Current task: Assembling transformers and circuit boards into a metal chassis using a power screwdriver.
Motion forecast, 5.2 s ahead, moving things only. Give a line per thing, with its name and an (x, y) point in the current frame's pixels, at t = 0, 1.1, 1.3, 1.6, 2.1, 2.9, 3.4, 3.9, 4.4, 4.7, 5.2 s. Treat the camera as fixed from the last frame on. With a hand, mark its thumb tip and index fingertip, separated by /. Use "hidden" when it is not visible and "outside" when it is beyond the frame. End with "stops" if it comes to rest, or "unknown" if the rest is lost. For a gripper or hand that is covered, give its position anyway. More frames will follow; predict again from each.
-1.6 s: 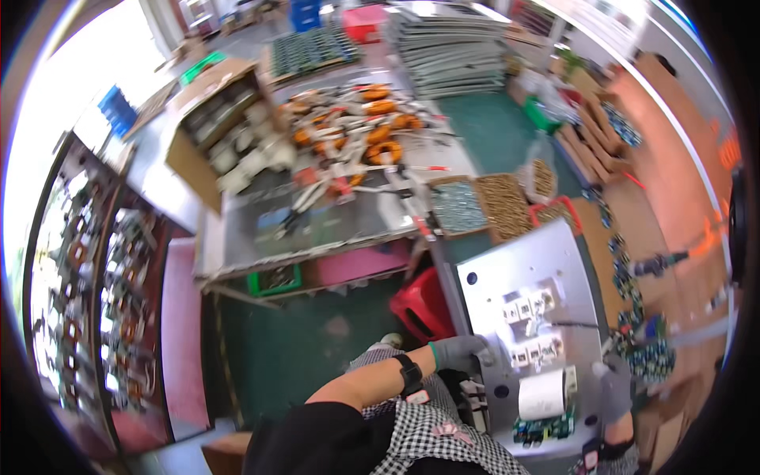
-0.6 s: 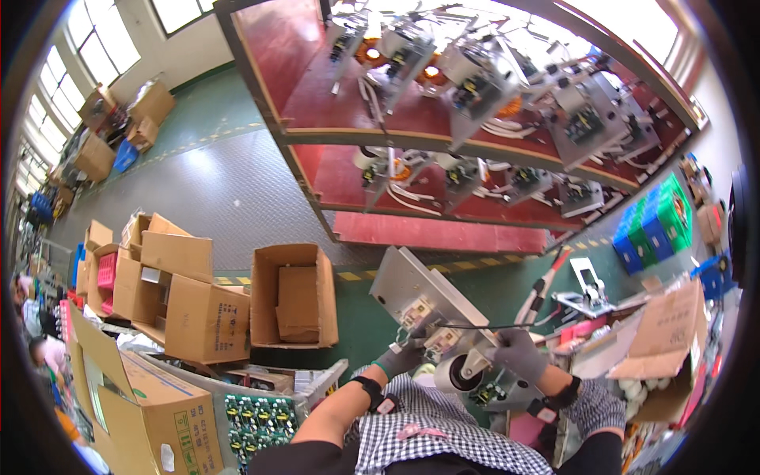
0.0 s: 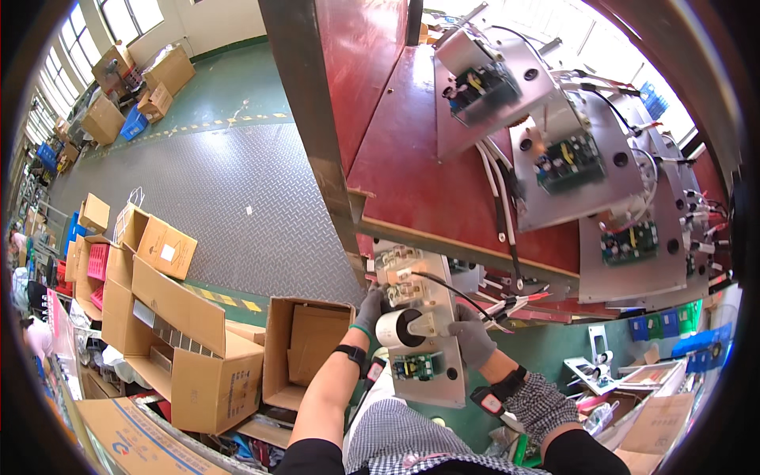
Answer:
metal chassis assembly with circuit board, capacitor and coil: (418, 323) (383, 267) (381, 265) (383, 262) (385, 253) (386, 246) (385, 249) (392, 256) (400, 267) (406, 264) (402, 245)
left hand: (384, 288)/(395, 282) (374, 295)/(372, 292) (372, 286)/(373, 279) (375, 272)/(377, 253) (385, 261)/(386, 250) (394, 259)/(392, 256) (400, 261)/(383, 234) (389, 283)/(371, 260) (383, 287)/(371, 269) (382, 290)/(376, 271) (383, 265)/(381, 248)
right hand: (447, 330)/(439, 312) (409, 337)/(423, 326) (410, 318)/(433, 298) (404, 316)/(406, 312) (385, 274)/(385, 275) (376, 248)/(375, 258) (378, 249)/(376, 252) (412, 283)/(410, 267) (452, 233)/(453, 226) (457, 232)/(459, 228) (466, 226)/(469, 223)

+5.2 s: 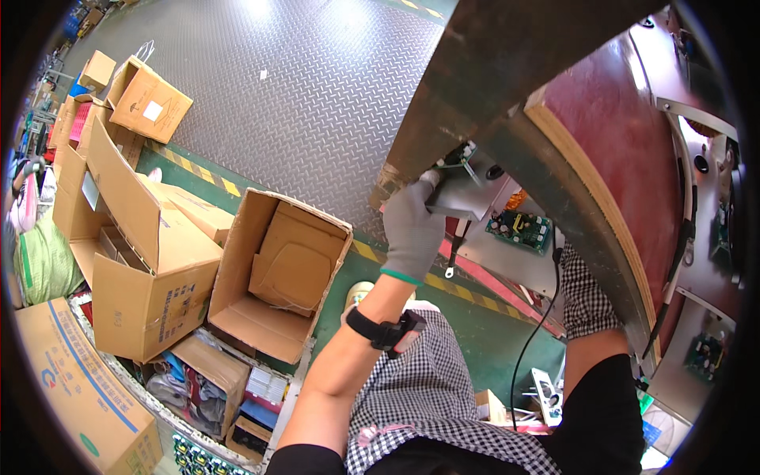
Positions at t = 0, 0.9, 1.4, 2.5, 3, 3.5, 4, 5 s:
metal chassis assembly with circuit board, capacitor and coil: (469, 184) (450, 187) (439, 202) (471, 150) (468, 144) (468, 155) (475, 160) (437, 198)
metal chassis assembly with circuit board, capacitor and coil: (513, 241) (513, 241) (517, 259) (554, 224) (554, 213) (540, 222) (554, 215) (527, 237)
left hand: (428, 203)/(434, 174) (431, 203)/(428, 184) (395, 229)/(399, 215) (403, 200)/(389, 191) (403, 191)/(389, 180) (418, 204)/(405, 187) (412, 212)/(395, 213) (396, 257)/(393, 224)
right hand: (538, 192)/(541, 190) (511, 295)/(501, 292) (522, 270)/(518, 283) (530, 226)/(547, 218) (508, 223)/(549, 220) (510, 224)/(532, 211) (510, 221)/(525, 213) (493, 268)/(494, 256)

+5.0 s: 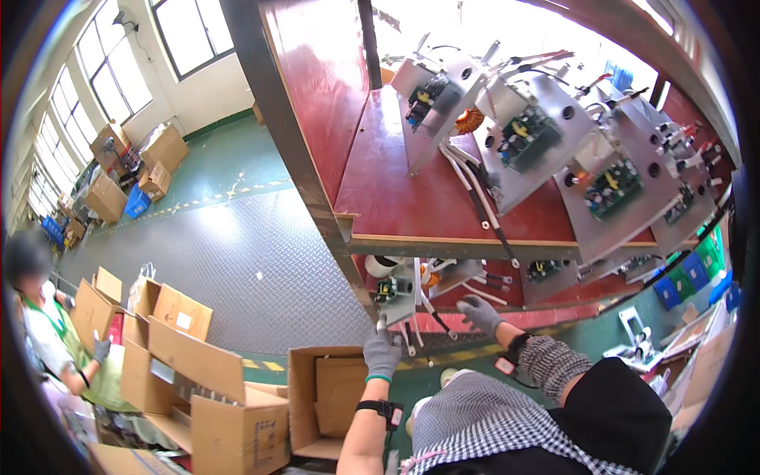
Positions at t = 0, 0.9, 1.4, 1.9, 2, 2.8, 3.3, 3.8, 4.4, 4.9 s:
left hand: (397, 336)/(383, 318) (556, 432)/(553, 417) (604, 443)/(610, 435) (593, 436)/(592, 433) (587, 435)/(585, 433) unknown
right hand: (460, 305)/(462, 300) (571, 399)/(569, 382) (621, 408)/(608, 415) (589, 455)/(583, 454) (578, 466)/(572, 465) outside unknown

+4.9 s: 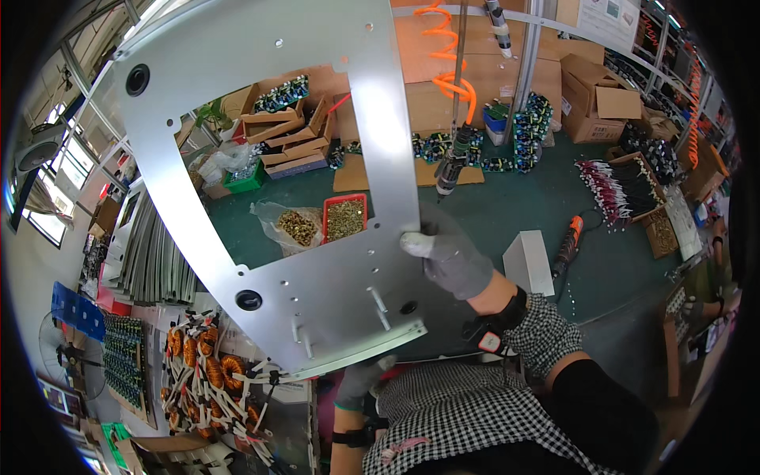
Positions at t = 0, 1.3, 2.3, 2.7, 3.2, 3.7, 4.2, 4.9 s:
bare metal chassis plate with square cutout: (297, 214) (461, 257) (447, 265) (451, 273) stops
copper toroidal coil with white leads: hidden (155, 410) (162, 399) (119, 393) (333, 467) (417, 434) (442, 295) (442, 299)
pneumatic screwdriver with orange hose: (452, 164) (452, 164) (452, 164) (452, 164) (452, 164) (452, 164) (452, 164) (432, 174)
left hand: (392, 361)/(382, 344) (364, 370)/(369, 359) (174, 400)/(178, 402) (162, 432)/(154, 425) (273, 473)/(279, 462) (329, 412)/(335, 410) (395, 356)/(401, 341) (303, 323)/(308, 313)
right hand: (411, 241)/(382, 216) (473, 206)/(469, 199) (431, 308)/(428, 308) (294, 351)/(293, 345) (339, 399)/(325, 394) (432, 384)/(428, 386) (512, 351)/(502, 351) (409, 208)/(402, 181)

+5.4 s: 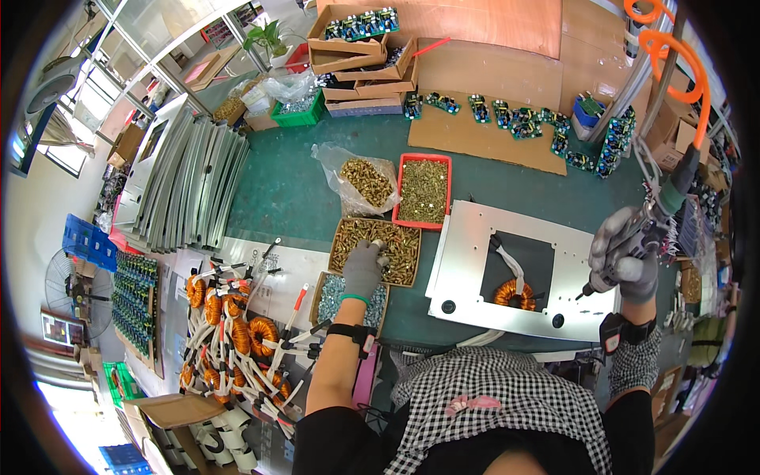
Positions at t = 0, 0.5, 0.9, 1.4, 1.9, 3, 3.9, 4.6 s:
pneumatic screwdriver with orange hose: (639, 237) (643, 280) (659, 297) (689, 297) (703, 283) (654, 258) (648, 221) (650, 226)
small brass screw: hidden hidden hidden hidden (610, 299) (612, 285) (606, 275) (608, 274)
left hand: (383, 257)/(380, 247) (355, 235)/(358, 230) (354, 222)/(354, 212) (602, 299)/(600, 291) (609, 309)/(607, 299) (472, 379)/(476, 373) outside/(484, 473) outside
right hand: (618, 268)/(611, 222) (614, 303)/(615, 272) (629, 322)/(632, 293) (661, 311)/(669, 282) (673, 295)/(690, 269) (630, 266)/(638, 242) (641, 224)/(635, 203) (646, 224)/(640, 207)

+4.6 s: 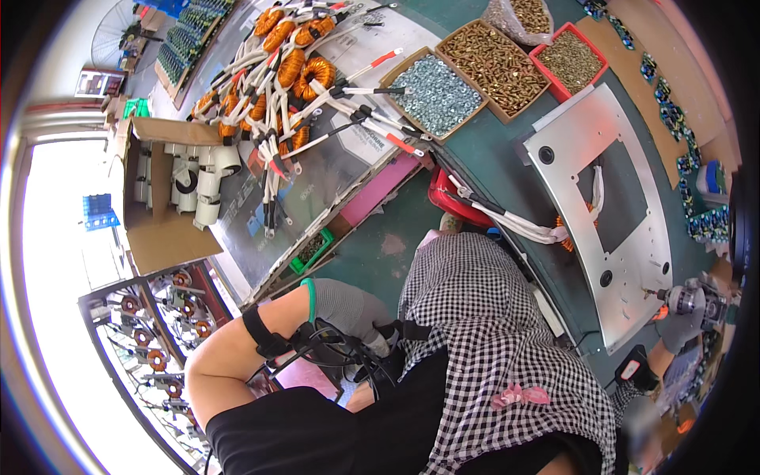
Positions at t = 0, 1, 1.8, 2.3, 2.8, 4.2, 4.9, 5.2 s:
pneumatic screwdriver with orange hose: (697, 302) (695, 314) (692, 320) (693, 318) (691, 312) (692, 321) stops
left hand: (387, 352)/(377, 348) (351, 351)/(349, 353) (362, 261)/(360, 254) (503, 295)/(499, 294) (420, 320)/(418, 315) (435, 247)/(436, 237) (430, 221)/(438, 221) (396, 281)/(405, 275)
right hand: (701, 292)/(706, 277) (692, 303)/(701, 284) (688, 304)/(703, 290) (690, 303)/(704, 285) (691, 297)/(705, 281) (678, 302)/(694, 289) (685, 306)/(702, 288) (686, 310)/(703, 289)

